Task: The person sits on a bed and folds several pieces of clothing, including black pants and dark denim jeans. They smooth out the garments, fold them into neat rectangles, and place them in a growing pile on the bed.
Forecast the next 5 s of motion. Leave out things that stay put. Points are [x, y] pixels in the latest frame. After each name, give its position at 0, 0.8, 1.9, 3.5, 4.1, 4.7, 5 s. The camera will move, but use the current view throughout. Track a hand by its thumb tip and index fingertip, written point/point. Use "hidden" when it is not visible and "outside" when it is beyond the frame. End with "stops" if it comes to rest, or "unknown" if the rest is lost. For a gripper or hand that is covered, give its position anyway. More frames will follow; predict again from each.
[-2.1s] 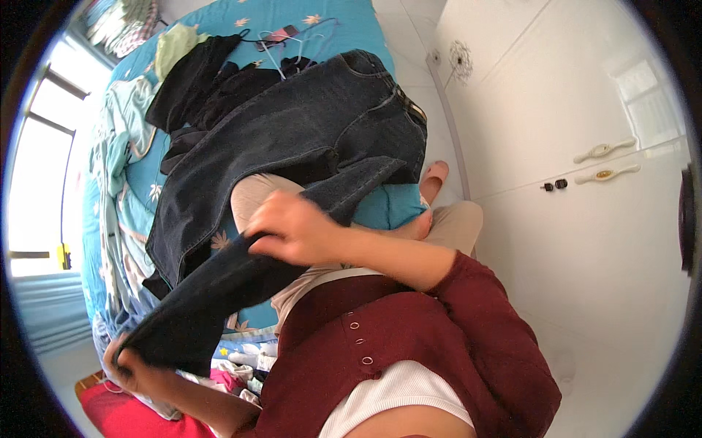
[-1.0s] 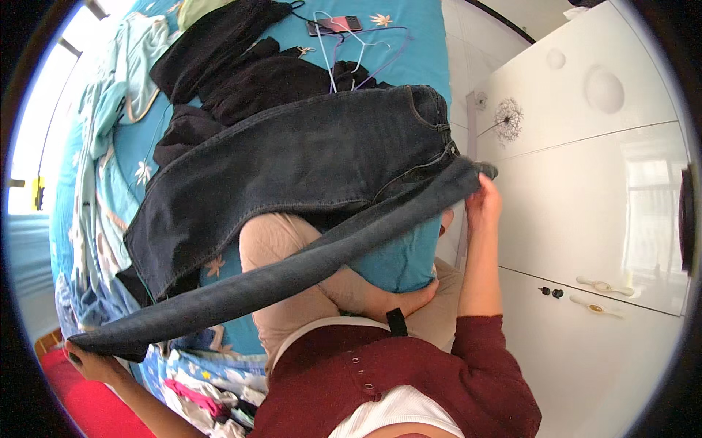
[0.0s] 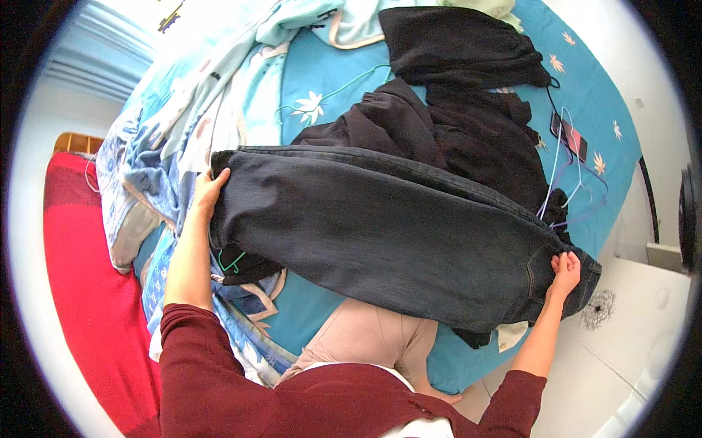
dark denim jeans: [395, 235] [391, 225] [394, 219] [444, 243] [472, 239] [440, 227] [423, 219]
left hand: [227, 169]/[227, 168] [216, 145]/[221, 150] [227, 197]/[229, 199] [445, 310]/[462, 288] [467, 307]/[457, 289] [461, 330]/[459, 315] [447, 328]/[445, 310]
right hand: [564, 251]/[567, 248] [539, 215]/[545, 214] [493, 301]/[497, 285] [501, 288]/[501, 288] [558, 282]/[552, 278] [554, 297]/[546, 288] [515, 305]/[503, 295]

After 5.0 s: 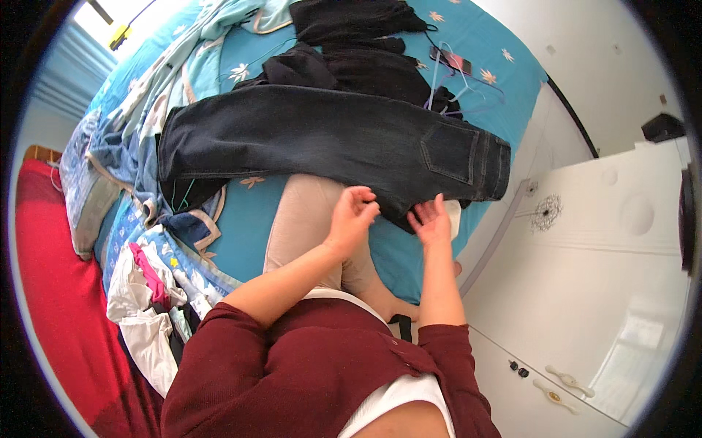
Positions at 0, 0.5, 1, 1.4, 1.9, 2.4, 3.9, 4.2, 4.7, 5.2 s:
dark denim jeans: [335, 137] [306, 130] [309, 132] [308, 138] [330, 140] [339, 152] [306, 160] [306, 169] [293, 155] [309, 160]
left hand: [372, 206]/[365, 190] [230, 154]/[228, 158] [202, 165]/[197, 166] [189, 169]/[193, 168] [164, 146]/[165, 140] [157, 164]/[167, 165] [155, 184]/[159, 182] [162, 178]/[160, 180] [220, 141]/[211, 125] [186, 140]/[169, 137]
right hand: [441, 193]/[430, 196] [431, 169]/[434, 167] [438, 175]/[439, 174] [451, 178]/[449, 173] [443, 184]/[436, 179] [459, 196]/[448, 193] [343, 110]/[347, 109] [312, 115]/[311, 102] [281, 159]/[286, 121] [279, 159]/[287, 116]

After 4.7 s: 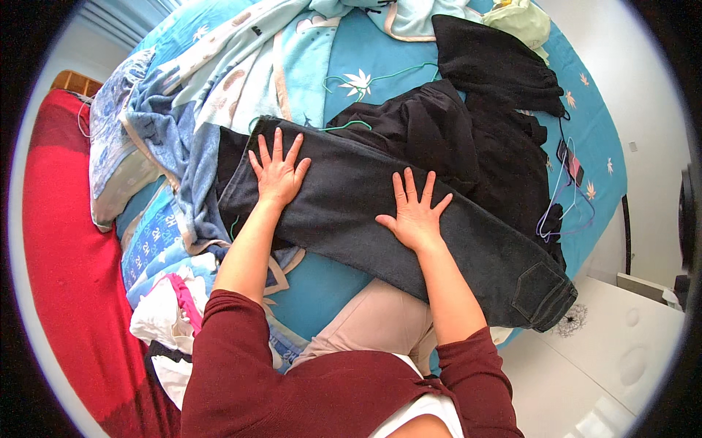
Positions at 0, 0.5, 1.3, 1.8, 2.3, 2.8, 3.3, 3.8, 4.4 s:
dark denim jeans: [395, 219] [405, 223] [427, 233] [433, 234] [540, 311] [509, 288] [480, 280] [478, 278] [523, 275]
green hanger: [318, 127] [318, 127] [318, 127] [318, 127] [390, 205] [374, 236] [436, 213] [274, 159] [253, 156]
left hand: [306, 159]/[299, 134] [258, 135]/[237, 123] [250, 137]/[235, 140] [265, 129]/[250, 126] [550, 284]/[545, 262] [490, 306]/[514, 296] [444, 288]/[449, 284] [276, 201]/[276, 194] [457, 249]/[463, 224]
right hand: [379, 217]/[399, 173] [376, 214]/[401, 166] [371, 209]/[398, 162] [386, 210]/[412, 169] [556, 309]/[546, 268] [505, 305]/[520, 274] [496, 283]/[510, 265] [523, 292]/[528, 278] [576, 311]/[577, 301]

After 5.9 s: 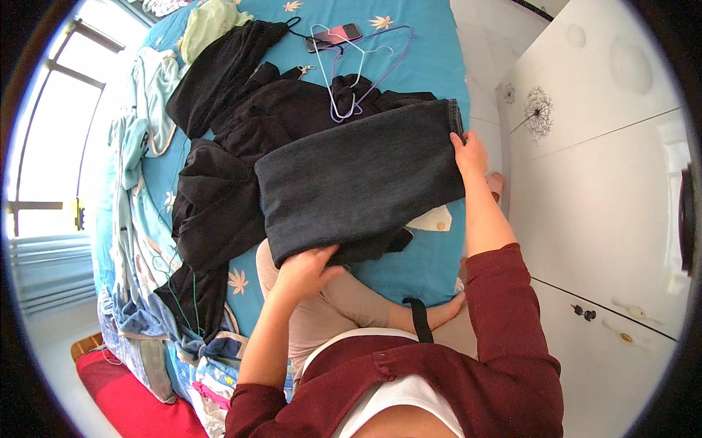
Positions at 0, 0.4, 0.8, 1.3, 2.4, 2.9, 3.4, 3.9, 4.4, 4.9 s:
dark denim jeans: [356, 181] [358, 183] [357, 184] [331, 210] [223, 77] [218, 70] stops
black pants: [217, 203] [217, 203] [217, 203] [217, 203] [217, 203] [217, 203] [200, 225] [243, 371] [368, 414] [393, 363]
left hand: [332, 261]/[327, 243] [285, 215]/[263, 208] [288, 206]/[296, 205] [236, 241]/[237, 211] [186, 139]/[183, 141] [258, 211]/[234, 185] [267, 245]/[256, 240] [369, 376]/[364, 376] [271, 274]/[260, 258] [397, 361]/[402, 317]
right hand: [454, 138]/[466, 136] [456, 187]/[457, 196] [456, 171]/[452, 171] [483, 142]/[467, 129] [267, 79]/[278, 66] [286, 148]/[285, 133] [309, 199]/[316, 180] [337, 320]/[316, 281] [406, 410]/[435, 381] [395, 319]/[408, 278]

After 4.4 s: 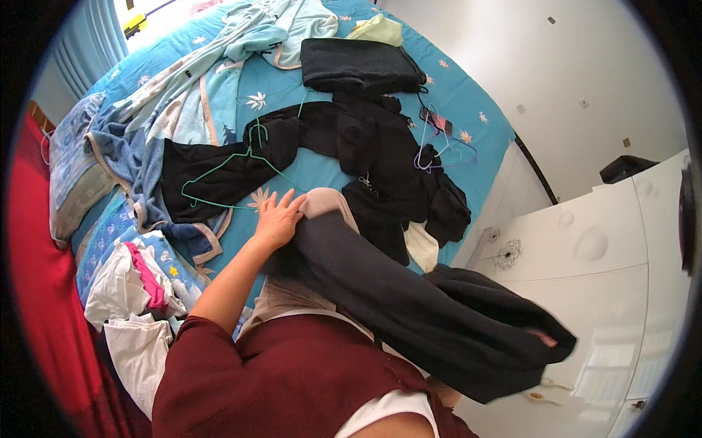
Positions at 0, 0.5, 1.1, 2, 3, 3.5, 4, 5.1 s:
black pants: [422, 312] [431, 290] [378, 220] [354, 212] [360, 215] [412, 227] [434, 249] [407, 244]
left hand: [300, 215]/[304, 197] [369, 338]/[391, 303] [293, 114]/[297, 105] [354, 267]/[386, 247] [366, 269]/[395, 267] [391, 250]/[406, 249] [417, 231]/[432, 228] [383, 272]/[391, 251]
right hand: [475, 288]/[498, 265] [435, 270]/[451, 251] [397, 248]/[417, 235] [377, 261]/[374, 267] [422, 247]/[425, 243] [425, 233]/[430, 224] [440, 249]/[444, 235] [585, 275]/[598, 265]

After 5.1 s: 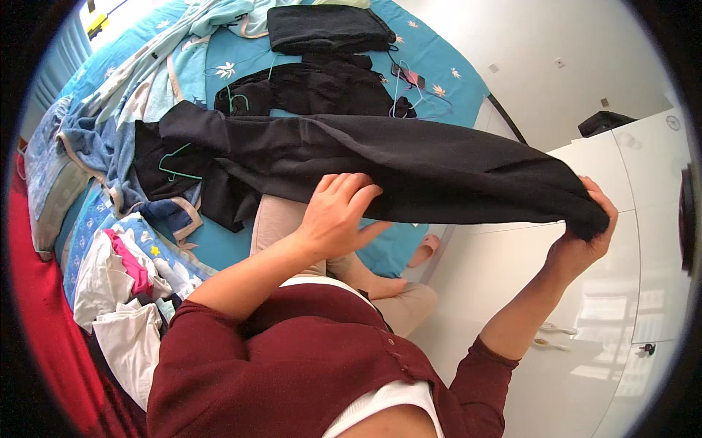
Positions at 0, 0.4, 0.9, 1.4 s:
black pants: [395, 170] [410, 190] [426, 204] [429, 232]
left hand: [371, 215]/[377, 190] [303, 202]/[310, 193] [300, 167]/[325, 146] [297, 182]/[325, 163]
right hand: [580, 200]/[591, 190] [609, 216]/[622, 211] [623, 267]/[629, 264] [614, 282]/[620, 276]

